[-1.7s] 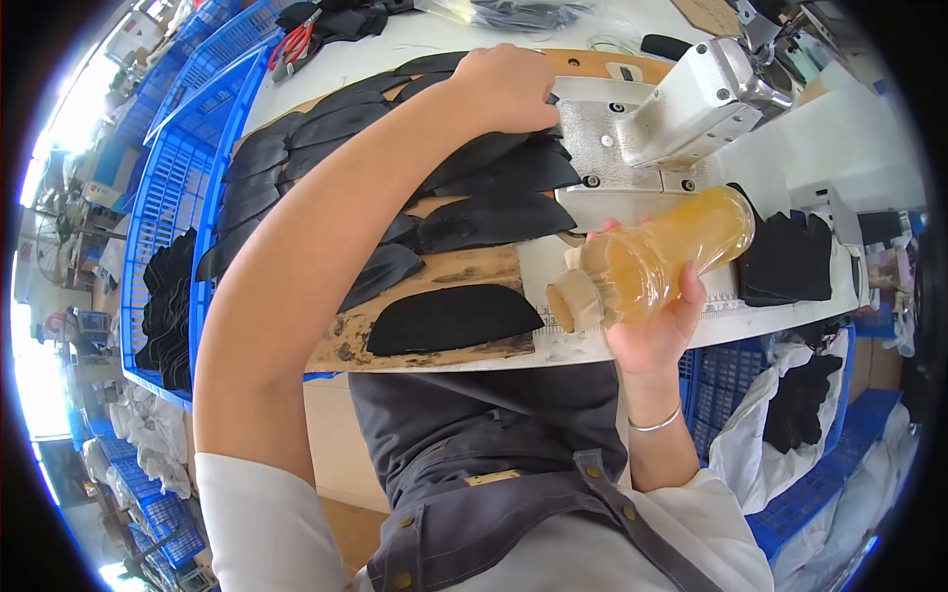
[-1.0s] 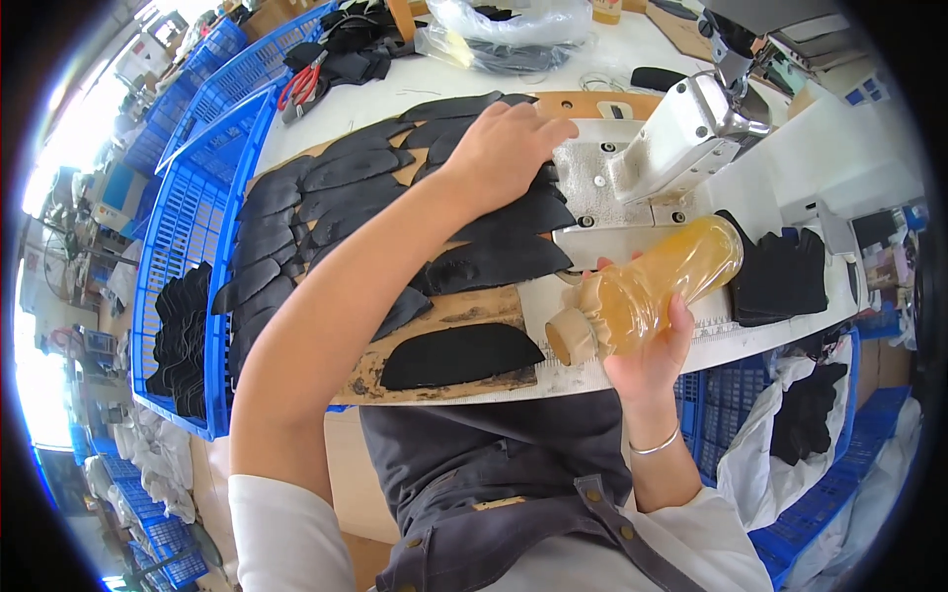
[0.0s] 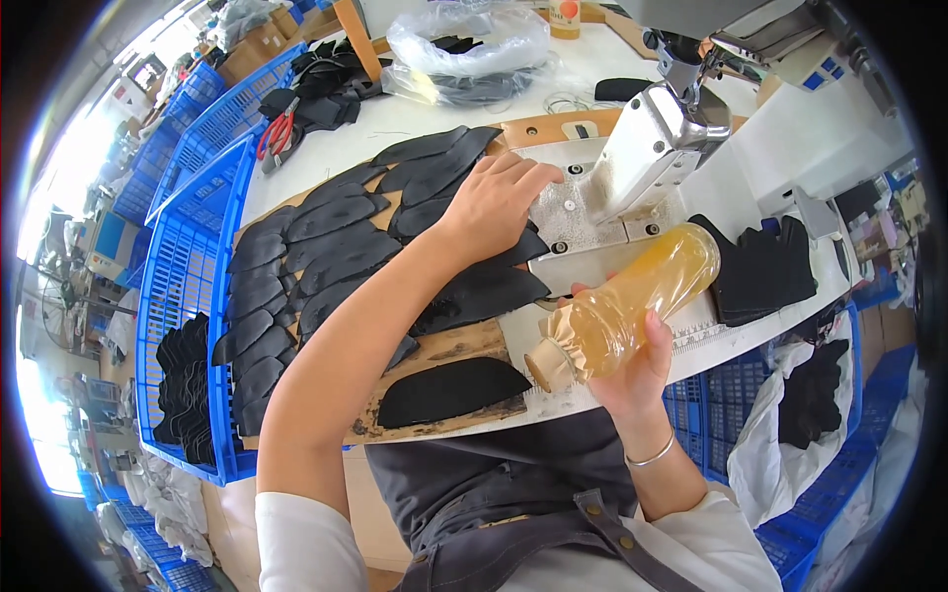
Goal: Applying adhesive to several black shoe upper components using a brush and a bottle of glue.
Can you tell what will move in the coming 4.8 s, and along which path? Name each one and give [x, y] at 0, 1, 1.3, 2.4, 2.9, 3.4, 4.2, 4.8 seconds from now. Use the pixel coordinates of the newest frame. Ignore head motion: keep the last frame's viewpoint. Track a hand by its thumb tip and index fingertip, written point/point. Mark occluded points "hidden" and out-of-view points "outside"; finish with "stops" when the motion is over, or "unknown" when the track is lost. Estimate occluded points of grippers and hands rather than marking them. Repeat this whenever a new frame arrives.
left hand: [521, 195]/[555, 182] [516, 198]/[548, 179] [518, 199]/[550, 182] [523, 200]/[559, 184] [522, 198]/[546, 184] [527, 193]/[552, 178] [510, 180]/[514, 165] [500, 196]/[464, 203]

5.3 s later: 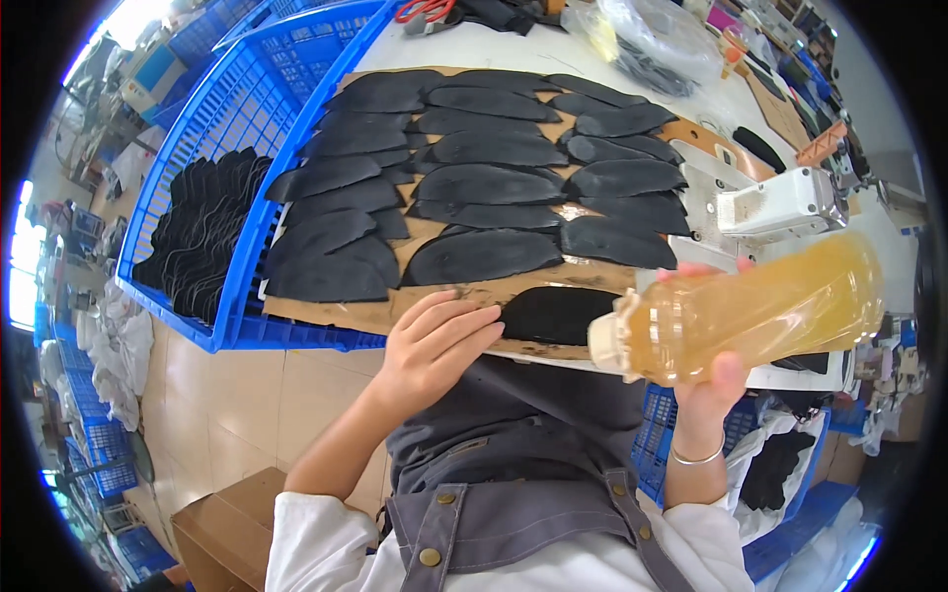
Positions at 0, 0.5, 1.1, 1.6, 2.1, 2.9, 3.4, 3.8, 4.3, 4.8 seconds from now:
plastic bottle of yellow glue with cloth tip: [741, 315] [656, 275] [774, 334] [718, 312] [755, 332] [736, 330] [728, 327] stops
black curved shoe upper piece: [560, 315] [560, 315] [560, 315] [560, 315] [560, 315] [545, 313] [570, 306] [374, 194] [645, 210] [616, 209]
left hand: [475, 345]/[494, 325] [491, 342]/[491, 331] [486, 342]/[492, 330] [482, 345]/[490, 333] [594, 371]/[619, 296] [630, 363]/[641, 328] [589, 311]/[576, 295] [390, 165]/[387, 141] [654, 194]/[643, 180] [640, 204]/[638, 179]
right hand: [729, 353]/[728, 251] [534, 335]/[545, 261] [674, 351]/[733, 280] [620, 360]/[647, 292] [784, 361]/[769, 297] [759, 348]/[738, 295] [754, 344]/[728, 294] stops

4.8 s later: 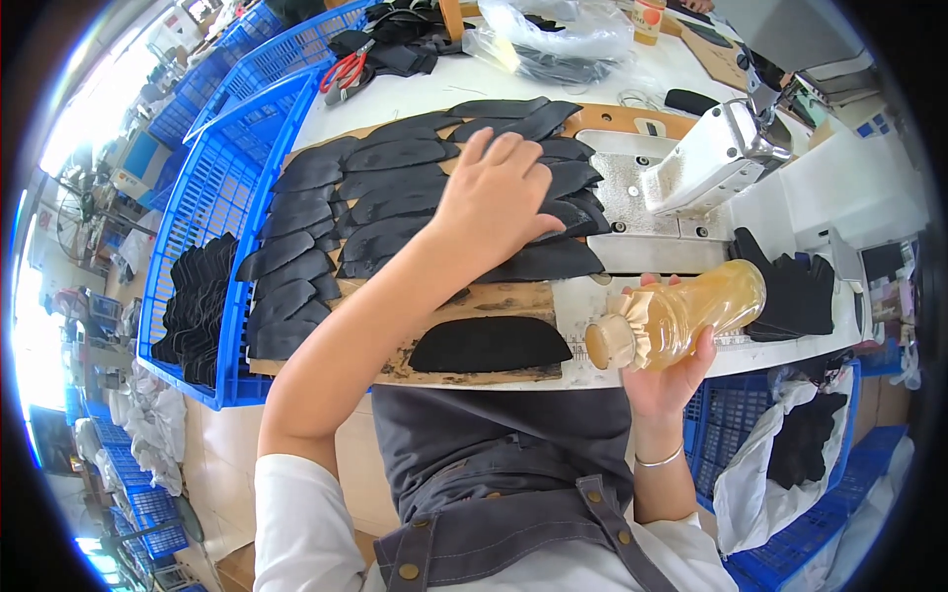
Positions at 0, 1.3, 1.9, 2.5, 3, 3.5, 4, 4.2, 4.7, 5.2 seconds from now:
plastic bottle of yellow glue with cloth tip: [677, 315] [512, 294] [672, 300] [691, 302] [697, 304] [686, 304] stops
black curved shoe upper piece: [490, 343] [490, 343] [490, 343] [490, 343] [490, 343] [490, 343] [530, 346] [429, 315] [232, 133] [301, 118]
left hand: [544, 212]/[533, 188] [424, 378]/[418, 366] [424, 372]/[419, 364] [420, 373]/[415, 367] [538, 381]/[545, 328] [535, 380]/[545, 331] [523, 346]/[507, 328] [402, 315]/[390, 300] [239, 133]/[221, 131] [307, 118]/[291, 118]
right hand: [713, 329]/[676, 278] [447, 365]/[424, 307] [583, 358]/[624, 282] [603, 359]/[607, 295] [739, 321]/[705, 262] [723, 311]/[690, 264] stops

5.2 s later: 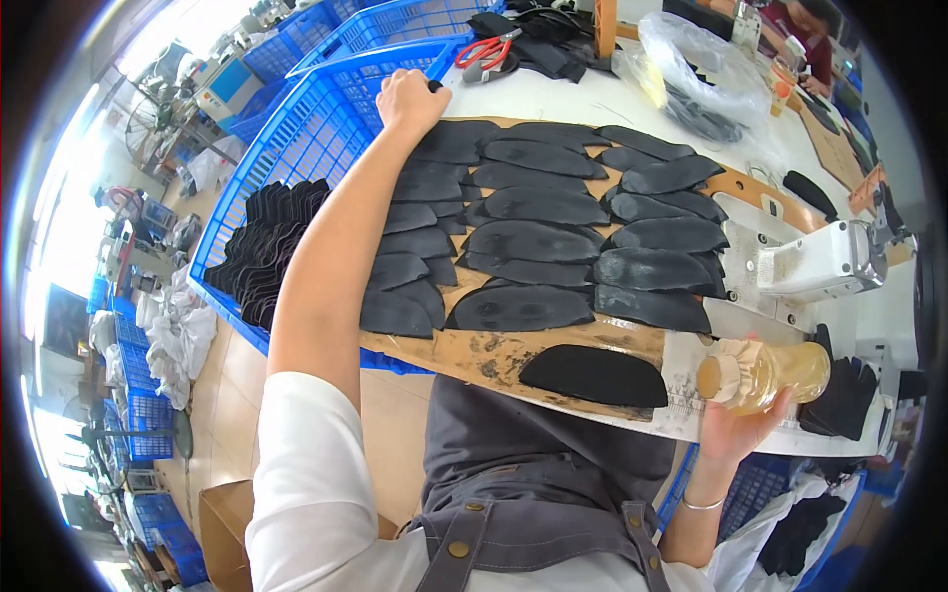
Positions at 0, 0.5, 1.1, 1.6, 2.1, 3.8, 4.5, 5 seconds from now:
plastic bottle of yellow glue with cloth tip: [764, 374] [761, 372] [757, 370] [755, 382] [646, 333] [780, 389] [758, 374] [757, 374]
black curved shoe upper piece: [431, 87] [450, 117] [446, 127] stops
left hand: [442, 89]/[422, 84] [445, 121]/[439, 110] [480, 96]/[453, 75] [525, 393]/[527, 370] [528, 391]/[521, 376] [605, 411]/[626, 354] [629, 413]/[651, 356] [633, 414]/[648, 369]
right hand: [788, 394]/[770, 341] [785, 391]/[771, 341] [784, 387]/[770, 338] [760, 415]/[761, 332] [543, 398]/[550, 324] [807, 419]/[794, 352] [787, 394]/[768, 339] unknown

